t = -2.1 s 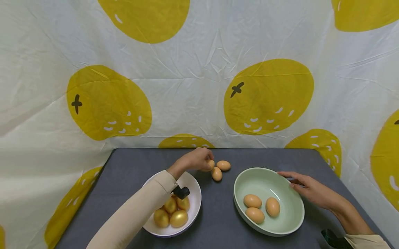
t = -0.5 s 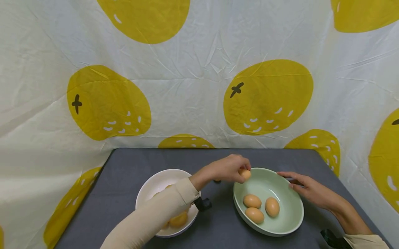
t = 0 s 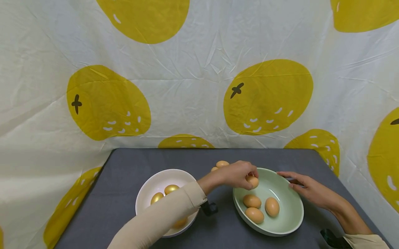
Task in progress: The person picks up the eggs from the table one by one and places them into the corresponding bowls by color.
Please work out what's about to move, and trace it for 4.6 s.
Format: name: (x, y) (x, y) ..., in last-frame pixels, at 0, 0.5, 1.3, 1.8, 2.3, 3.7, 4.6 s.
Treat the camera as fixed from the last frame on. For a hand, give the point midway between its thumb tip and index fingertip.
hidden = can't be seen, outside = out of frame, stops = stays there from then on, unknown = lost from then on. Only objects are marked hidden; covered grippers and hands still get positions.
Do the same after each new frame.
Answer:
brown egg: (252, 182) (255, 187) (255, 194) (256, 198) (254, 195) stops
left hand: (258, 184) (261, 189) (261, 195) (263, 196) (246, 175) (232, 172) (224, 166)

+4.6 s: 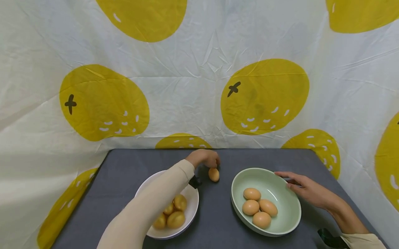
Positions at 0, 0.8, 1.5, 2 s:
brown egg: (214, 164) (207, 164) (200, 163) (199, 162)
left hand: (222, 166) (203, 167) (200, 166) (203, 165)

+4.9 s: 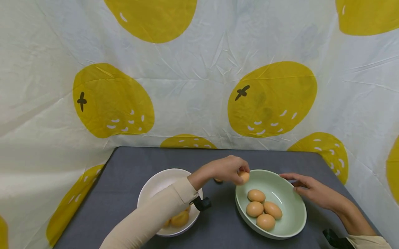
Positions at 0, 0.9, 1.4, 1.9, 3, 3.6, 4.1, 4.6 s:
brown egg: (244, 176) (256, 189) (260, 194) (262, 196) (277, 200) stops
left hand: (250, 178) (263, 190) (266, 195) (266, 197) (263, 193) (249, 176) (234, 172) (225, 174)

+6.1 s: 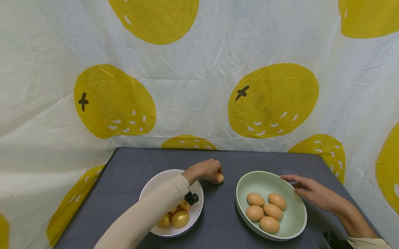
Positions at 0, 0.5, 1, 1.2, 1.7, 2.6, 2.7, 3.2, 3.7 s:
brown egg: (219, 178) (219, 176) (220, 174) (221, 173) (226, 174) (239, 179) (242, 180) (251, 187) (257, 199)
left hand: (224, 179) (223, 177) (225, 176) (226, 175) (231, 176) (245, 180) (247, 181) (257, 190) (262, 199)

